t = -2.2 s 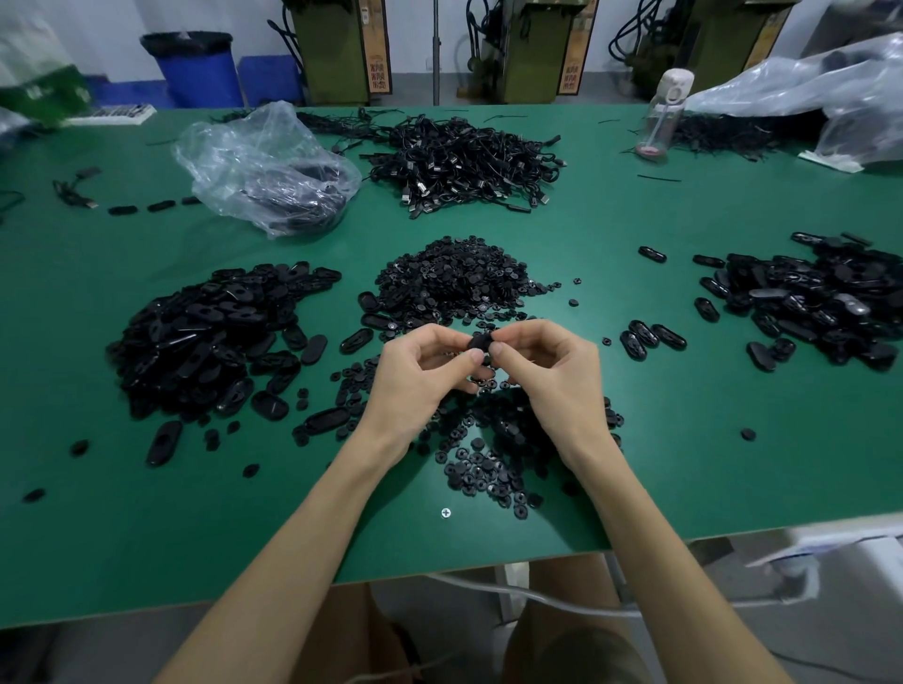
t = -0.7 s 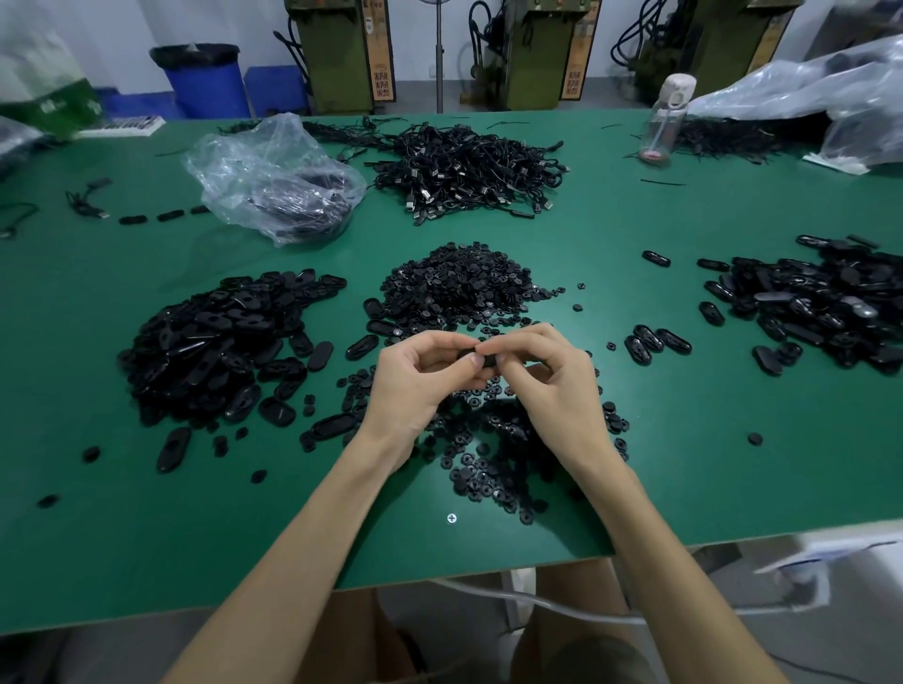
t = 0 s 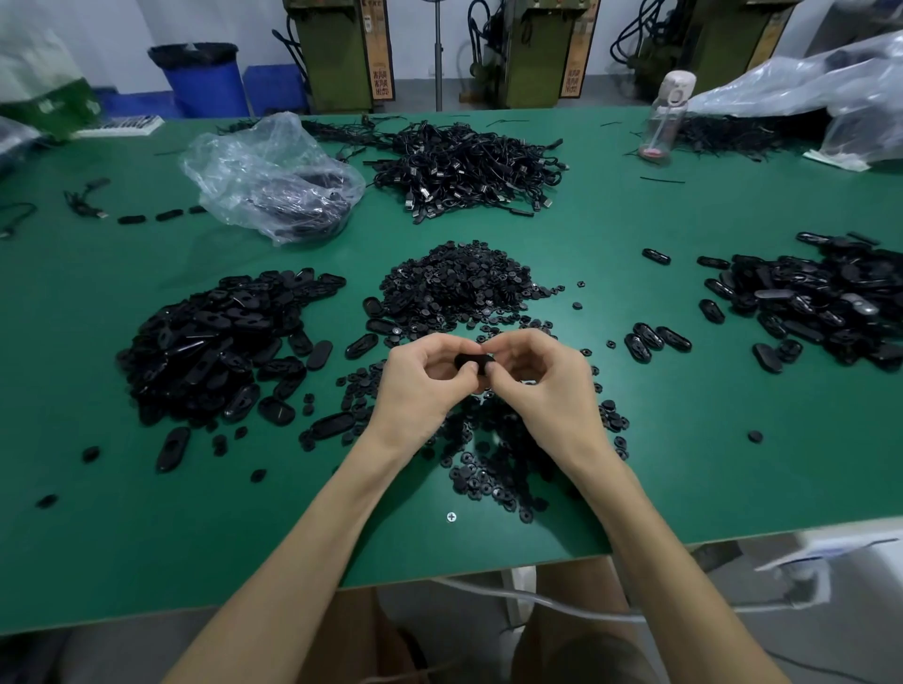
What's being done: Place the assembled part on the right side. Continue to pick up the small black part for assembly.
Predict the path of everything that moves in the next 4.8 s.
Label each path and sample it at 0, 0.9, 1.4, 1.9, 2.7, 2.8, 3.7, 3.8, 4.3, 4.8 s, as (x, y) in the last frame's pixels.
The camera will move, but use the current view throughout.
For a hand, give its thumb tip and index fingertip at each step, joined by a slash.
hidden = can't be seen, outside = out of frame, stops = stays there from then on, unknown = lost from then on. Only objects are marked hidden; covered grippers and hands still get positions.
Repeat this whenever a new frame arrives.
black oval plastic shell: (474, 361) (544, 309) (601, 324) (637, 341) (687, 342) stops
black oval plastic shell: hidden hidden hidden hidden hidden (337, 341) (480, 356) stops
left hand: (474, 369)/(482, 354) (408, 306)/(430, 297) (394, 329)/(411, 322) (319, 352)/(299, 340) (337, 346)/(336, 341) (349, 344)/(356, 339) (475, 359)/(474, 344) (474, 362)/(476, 341) (468, 366)/(481, 339) (482, 369)/(488, 332)
right hand: (492, 369)/(486, 352) (546, 332)/(547, 322) (608, 332)/(608, 323) (645, 341)/(641, 339) (520, 377)/(527, 385) (520, 373)/(525, 381) (523, 366)/(521, 366) (529, 363)/(524, 360) (503, 352)/(508, 334) (502, 356)/(509, 336)

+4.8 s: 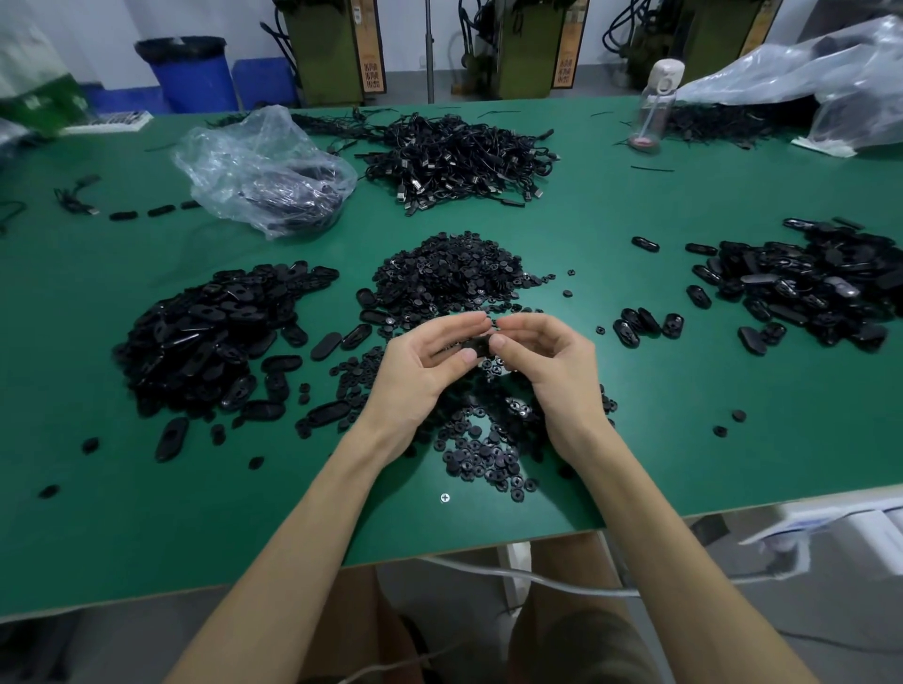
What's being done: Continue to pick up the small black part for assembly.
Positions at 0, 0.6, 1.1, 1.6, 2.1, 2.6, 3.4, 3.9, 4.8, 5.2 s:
black oval plastic shell: (477, 346) (461, 329) (472, 334) (475, 340) (475, 340) (456, 341) (464, 341) (461, 350) (473, 346) (508, 313)
left hand: (473, 356)/(479, 319) (443, 320)/(454, 308) (460, 334)/(467, 315) (470, 342)/(474, 322) (475, 350)/(477, 328) (465, 347)/(457, 331) (471, 345)/(470, 333) (468, 358)/(475, 342) (476, 352)/(482, 335) (423, 308)/(438, 288)
right hand: (492, 342)/(499, 323) (491, 337)/(503, 321) (489, 340)/(500, 331) (487, 352)/(515, 355) (487, 353)/(515, 356) (487, 356)/(496, 359) (484, 342)/(480, 334) (479, 351)/(476, 341) (491, 344)/(488, 333) (529, 318)/(524, 309)

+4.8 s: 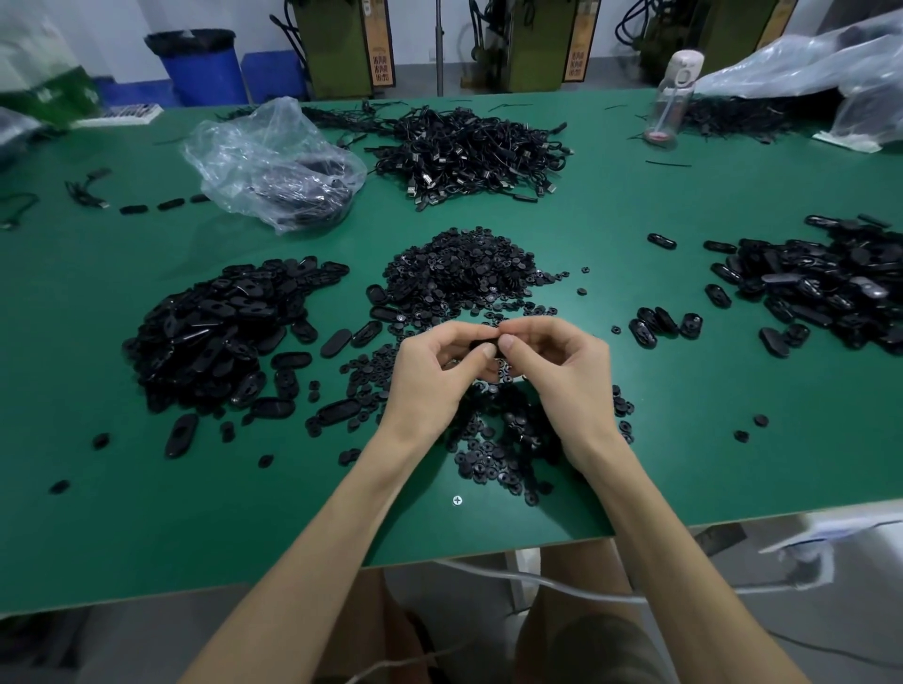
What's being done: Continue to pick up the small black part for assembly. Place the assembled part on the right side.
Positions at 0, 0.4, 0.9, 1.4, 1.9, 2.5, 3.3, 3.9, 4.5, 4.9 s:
black oval plastic shell: (488, 346) (525, 312) (573, 318) (685, 327) (695, 321) stops
left hand: (490, 352)/(497, 334) (436, 306)/(451, 285) (349, 314)/(367, 293) (264, 323)/(260, 313) (347, 309)/(313, 293) (301, 332)/(278, 324) (469, 351)/(471, 318) (476, 348)/(477, 323) (470, 336)/(460, 328) (468, 332)/(465, 312)
right hand: (505, 343)/(503, 332) (545, 317)/(539, 308) (589, 319)/(588, 306) (702, 338)/(697, 333) (541, 366)/(544, 346) (524, 384)/(531, 381) (496, 342)/(498, 333) (496, 343)/(497, 336) (498, 338)/(499, 333) (496, 340)/(493, 323)

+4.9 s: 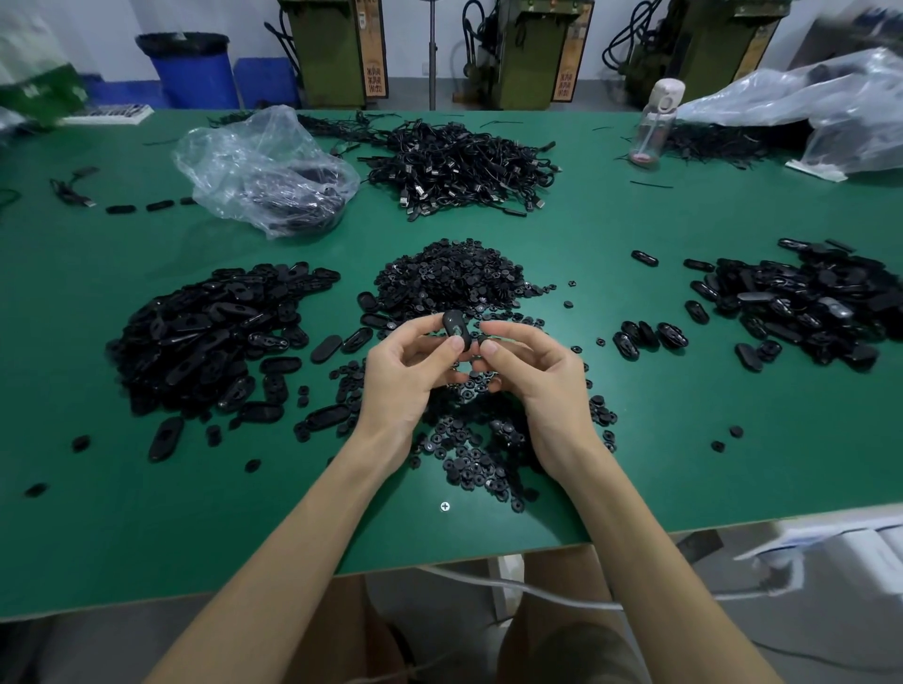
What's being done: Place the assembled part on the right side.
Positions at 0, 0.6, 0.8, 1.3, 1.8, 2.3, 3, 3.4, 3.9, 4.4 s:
black oval plastic shell: (456, 329) (455, 327) (454, 329) (453, 328) (456, 331) (456, 345) (470, 350) (473, 350) (474, 349) (474, 342)
left hand: (458, 340)/(455, 321) (448, 330)/(456, 336) (447, 331)/(453, 337) (448, 331)/(454, 338) (450, 336)/(451, 333) (450, 342)/(438, 334) (463, 344)/(459, 343) (464, 345)/(458, 345) (473, 359)/(462, 346) (469, 353)/(456, 340)
right hand: (486, 348)/(483, 332) (487, 345)/(484, 341) (489, 345)/(485, 341) (480, 355)/(482, 341) (478, 355)/(480, 341) (480, 354)/(482, 348) (476, 356)/(478, 349) (482, 353)/(485, 347) stops

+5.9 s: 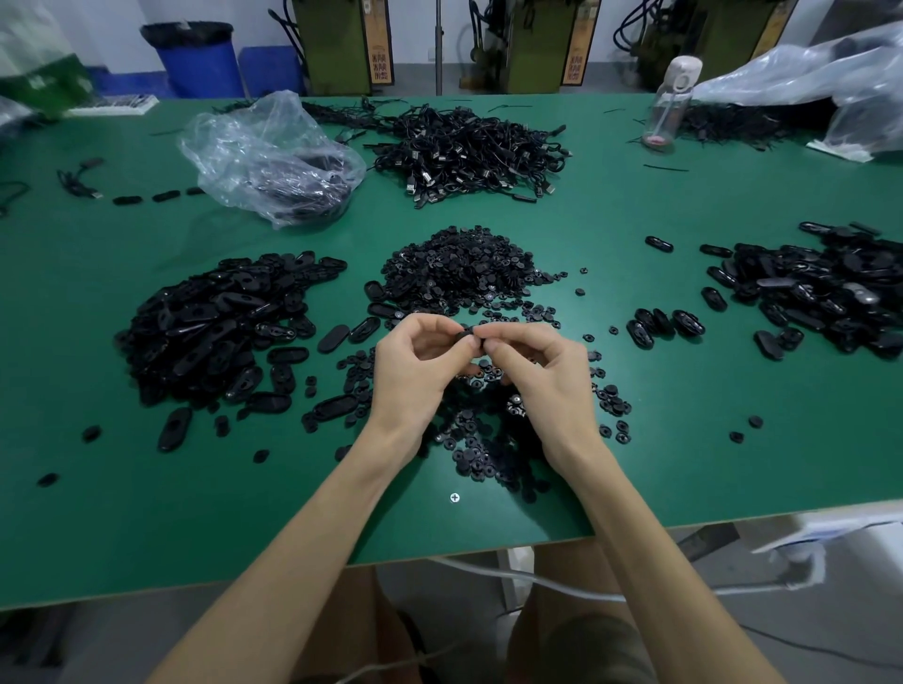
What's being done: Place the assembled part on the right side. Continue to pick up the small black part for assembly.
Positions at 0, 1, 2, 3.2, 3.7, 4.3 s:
black oval plastic shell: (476, 340) (476, 351) (532, 310) (668, 317) stops
black oval plastic shell: hidden hidden hidden (329, 263) (453, 331) (442, 317)
left hand: (476, 344)/(461, 336) (480, 357)/(483, 341) (426, 304)/(441, 284) (326, 284)/(332, 271) (446, 335)/(454, 317) (437, 318)/(432, 311)
right hand: (492, 343)/(480, 329) (489, 354)/(488, 342) (547, 319)/(539, 310) (495, 391)/(506, 350) (487, 362)/(494, 363) (478, 346)/(481, 326)

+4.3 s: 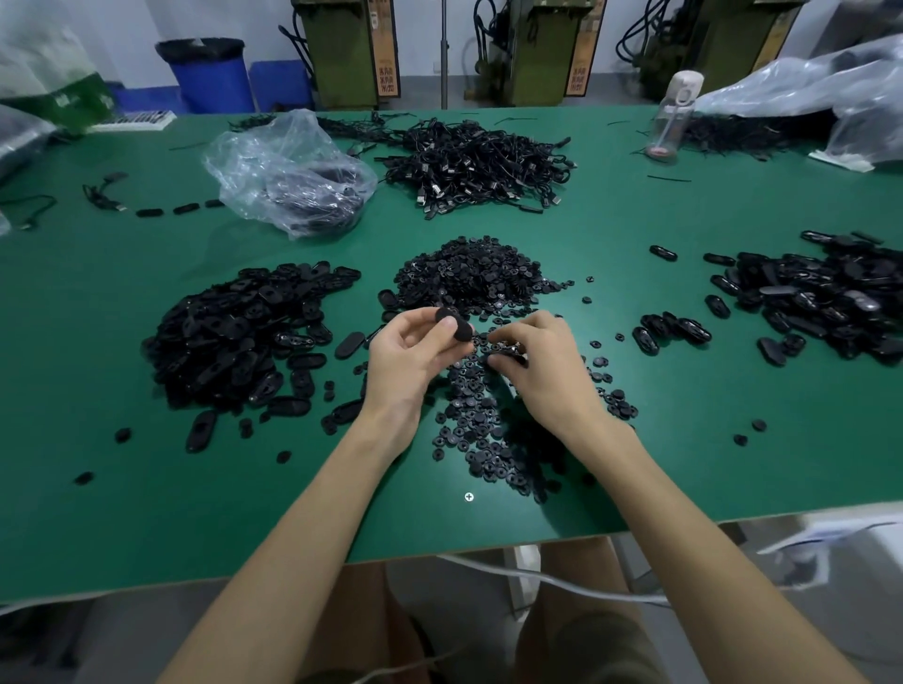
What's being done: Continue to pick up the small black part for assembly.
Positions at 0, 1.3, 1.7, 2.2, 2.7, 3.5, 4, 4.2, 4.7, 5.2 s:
black oval plastic shell: (454, 324) (458, 314) (461, 320) (467, 323) (480, 328) (480, 331) (485, 334) stops
left hand: (450, 325)/(445, 319) (454, 318)/(456, 310) (454, 325)/(458, 321) (462, 329)/(460, 325) (478, 329)/(471, 331) (466, 327)/(471, 331) (468, 332)/(479, 326) (469, 334)/(479, 325) (489, 348)/(486, 335) (486, 348)/(485, 336)

